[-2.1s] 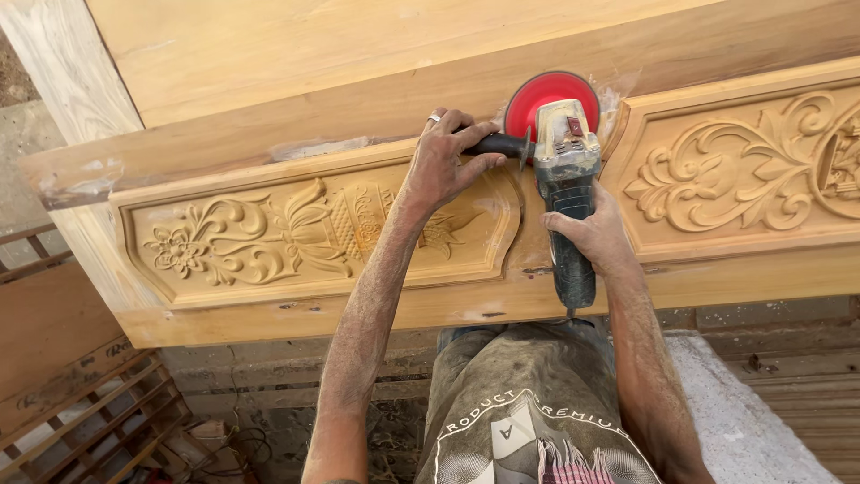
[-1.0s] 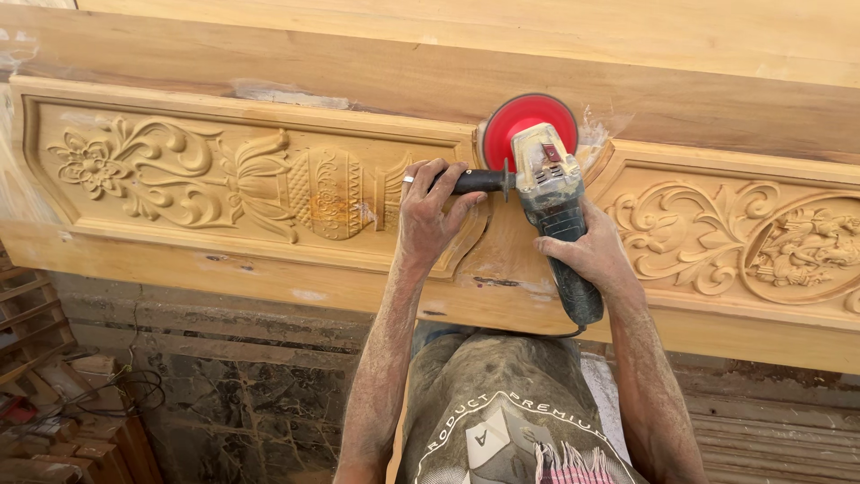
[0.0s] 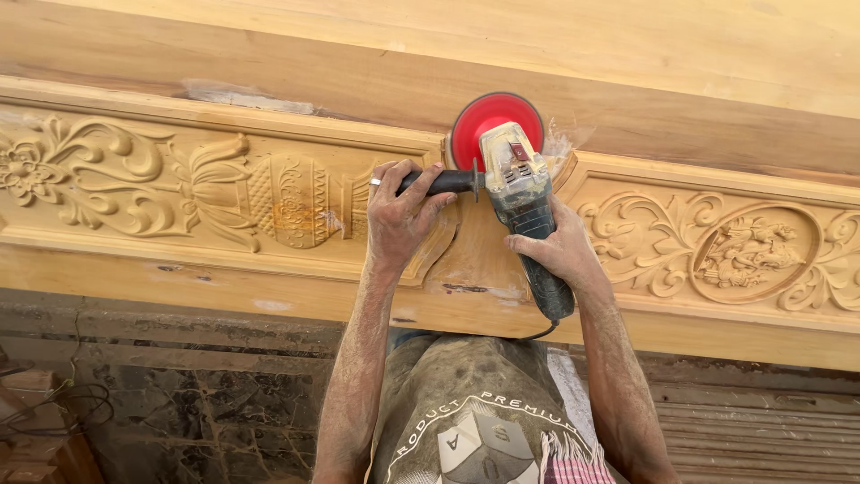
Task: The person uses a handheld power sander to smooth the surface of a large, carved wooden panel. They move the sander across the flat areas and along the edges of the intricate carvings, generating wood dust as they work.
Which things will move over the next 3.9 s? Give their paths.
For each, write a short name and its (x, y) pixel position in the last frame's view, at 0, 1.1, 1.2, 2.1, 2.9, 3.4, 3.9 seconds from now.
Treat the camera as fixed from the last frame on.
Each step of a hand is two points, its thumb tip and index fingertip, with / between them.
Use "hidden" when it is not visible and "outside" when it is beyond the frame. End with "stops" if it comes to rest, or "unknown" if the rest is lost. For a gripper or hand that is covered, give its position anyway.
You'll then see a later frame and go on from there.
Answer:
power sander with red disc: (520, 199) (517, 212) (529, 210) (803, 225) (762, 246) (665, 300) (524, 376)
left hand: (456, 201)/(442, 167) (453, 182)/(447, 147) (466, 183)/(461, 147) (522, 190)/(471, 147) (512, 198)/(496, 171) (509, 214)/(496, 190) (382, 400)/(381, 377)
right hand: (512, 243)/(523, 205) (498, 247)/(513, 209) (507, 248)/(521, 208) (758, 258)/(783, 225) (774, 243)/(756, 228) unknown

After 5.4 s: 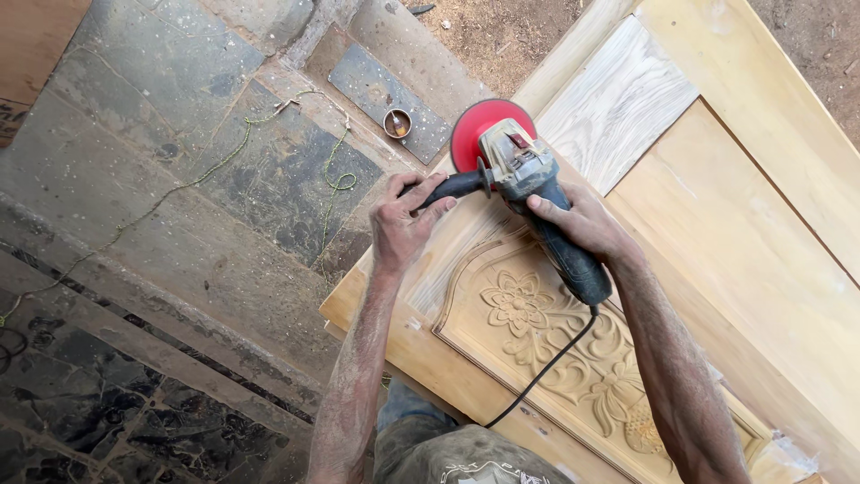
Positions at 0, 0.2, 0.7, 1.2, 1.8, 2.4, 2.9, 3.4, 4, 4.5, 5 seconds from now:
power sander with red disc: (535, 191) (551, 191) (576, 202) (601, 219) (633, 244) (600, 203) (603, 212) (588, 203) (605, 210) (573, 181) (571, 194)
left hand: (453, 203)/(440, 171) (472, 207)/(461, 177) (500, 216)/(490, 187) (528, 230)/(520, 200) (560, 247)/(554, 217) (513, 212)/(509, 183) (521, 221)/(513, 191) (501, 217)/(493, 189) (522, 221)/(515, 191) (485, 180)/(479, 150) (491, 201)/(481, 171)
right hand: (529, 204)/(527, 198) (548, 201)/(545, 192) (571, 215)/(570, 210) (597, 234)/(595, 224) (624, 257)/(618, 248) (594, 223)/(589, 213) (595, 227)/(597, 219) (578, 224)/(582, 210) (598, 228)/(600, 216) (571, 191)/(563, 189) (575, 194)/(563, 203)

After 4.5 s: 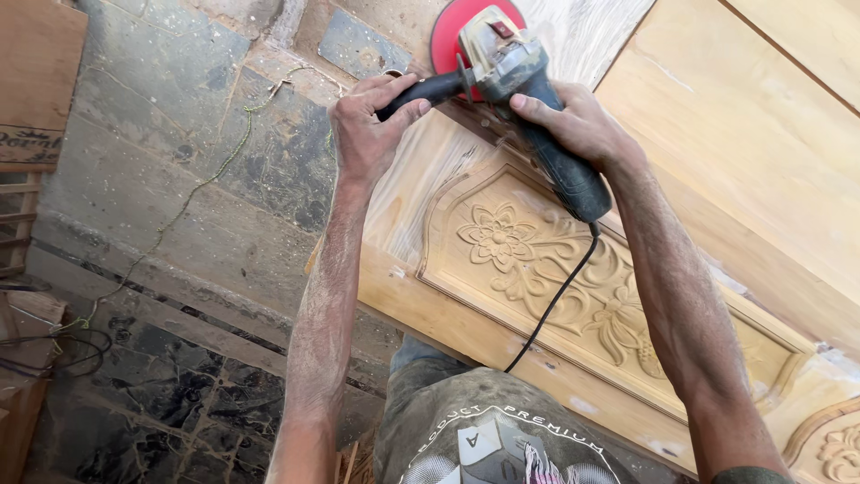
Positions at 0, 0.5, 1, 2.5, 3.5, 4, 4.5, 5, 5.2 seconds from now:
power sander with red disc: (520, 91) (522, 107) (579, 128) (697, 229) (692, 205) (648, 173) (677, 200) (721, 231) (734, 243)
left hand: (426, 109)/(413, 78) (438, 131)/(422, 101) (493, 150)/(481, 120) (624, 238)/(614, 210) (624, 215)/(610, 190) (572, 191)/(569, 156) (611, 222)/(606, 190) (656, 254)/(650, 221) (671, 264)/(666, 233)
right hand: (516, 102)/(519, 105) (524, 106)/(524, 122) (584, 133)/(576, 146) (699, 234)/(676, 232) (728, 247)/(702, 260) (676, 214)/(668, 232) (708, 238)/(698, 254) (748, 267)/(733, 276) (759, 277)/(743, 286)

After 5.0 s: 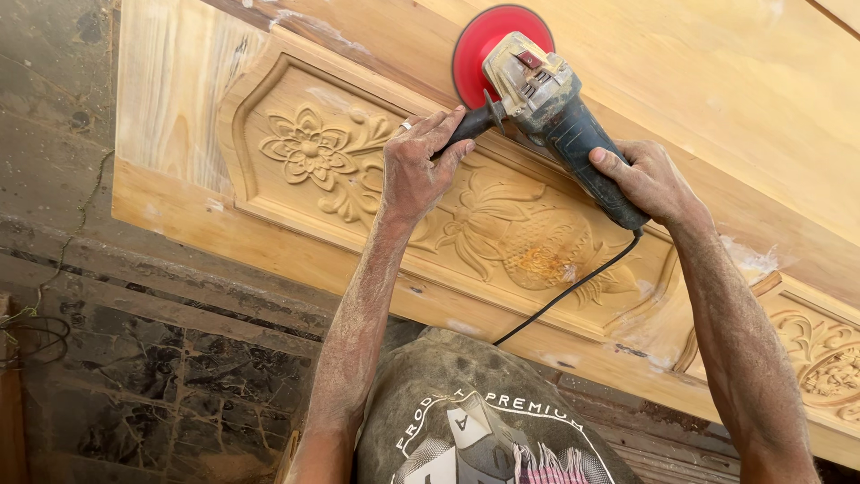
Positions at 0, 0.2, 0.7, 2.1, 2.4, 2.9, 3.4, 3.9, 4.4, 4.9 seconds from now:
power sander with red disc: (554, 113) (572, 126) (615, 152) (610, 152) (600, 154) (627, 169) (680, 195) (706, 200) (688, 186) (731, 215)
left hand: (474, 148)/(460, 109) (494, 159)/(483, 121) (539, 182)/(530, 146) (529, 173)/(525, 141) (520, 178)/(512, 149) (546, 193)/(541, 165) (607, 221)/(604, 192) (630, 214)/(629, 186) (615, 216)/(612, 188) (669, 244)/(665, 219)
right hand: (592, 153)/(595, 171) (608, 164)/(609, 181) (646, 188)/(637, 190) (640, 189)/(630, 195) (630, 191)/(627, 195) (656, 204)/(646, 197) (704, 233)/(692, 229) (726, 235)/(710, 235) (719, 223)/(700, 220) (753, 250)/(735, 245)

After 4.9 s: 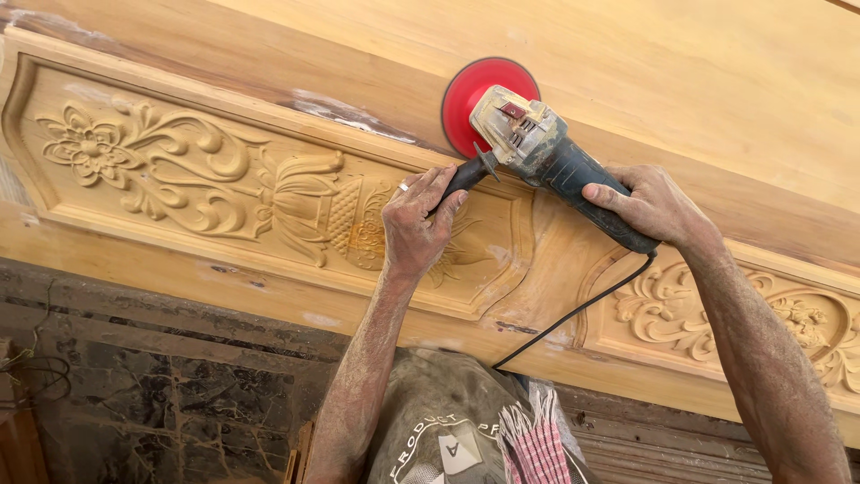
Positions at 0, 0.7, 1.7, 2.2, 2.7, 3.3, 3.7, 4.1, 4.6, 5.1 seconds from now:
power sander with red disc: (546, 153) (620, 183) (698, 207) (771, 236) (766, 225) (750, 219) (767, 225) (824, 239) outside outside
left hand: (463, 194)/(452, 166) (545, 219)/(537, 190) (630, 238)/(625, 210) (693, 250)/(690, 221) (670, 242)/(669, 210) (667, 243)/(656, 216) (696, 256)/(684, 231) (761, 277)/(747, 253) (841, 298)/(827, 276) outside
right hand: (585, 191)/(593, 191) (653, 218)/(656, 223) (722, 244)/(715, 244) (790, 273)/(776, 279) (783, 259)/(771, 268) (780, 251)/(763, 243) (795, 256)/(780, 256) (850, 268)/(827, 260) outside outside

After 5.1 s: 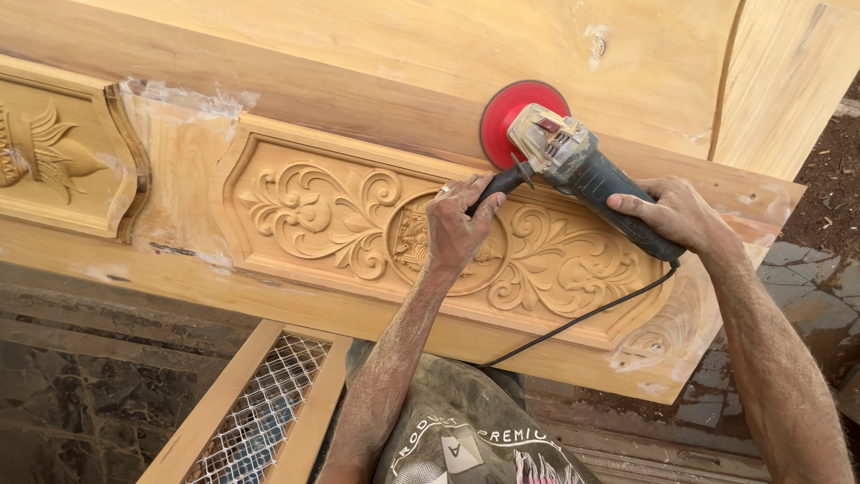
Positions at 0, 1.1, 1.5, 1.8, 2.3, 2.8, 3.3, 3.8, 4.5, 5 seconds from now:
power sander with red disc: (576, 165) (712, 199) (619, 164) (648, 178) (675, 193) (651, 179) (859, 313) (784, 482) outside (825, 387)
left hand: (503, 196)/(490, 175) (634, 214)/(625, 188) (550, 199)/(535, 176) (578, 212)/(565, 190) (603, 220)/(590, 199) (587, 216)/(574, 193) (786, 303)/(802, 274) outside/(789, 478) outside (768, 343)/(775, 340)
right hand: (611, 200)/(622, 207) (730, 238)/(726, 237) (654, 198)/(659, 196) (683, 214)/(687, 208) (704, 230)/(708, 226) (687, 216)/(693, 214) (813, 363)/(805, 358) (701, 470)/(731, 457) outside (780, 424)/(768, 401)

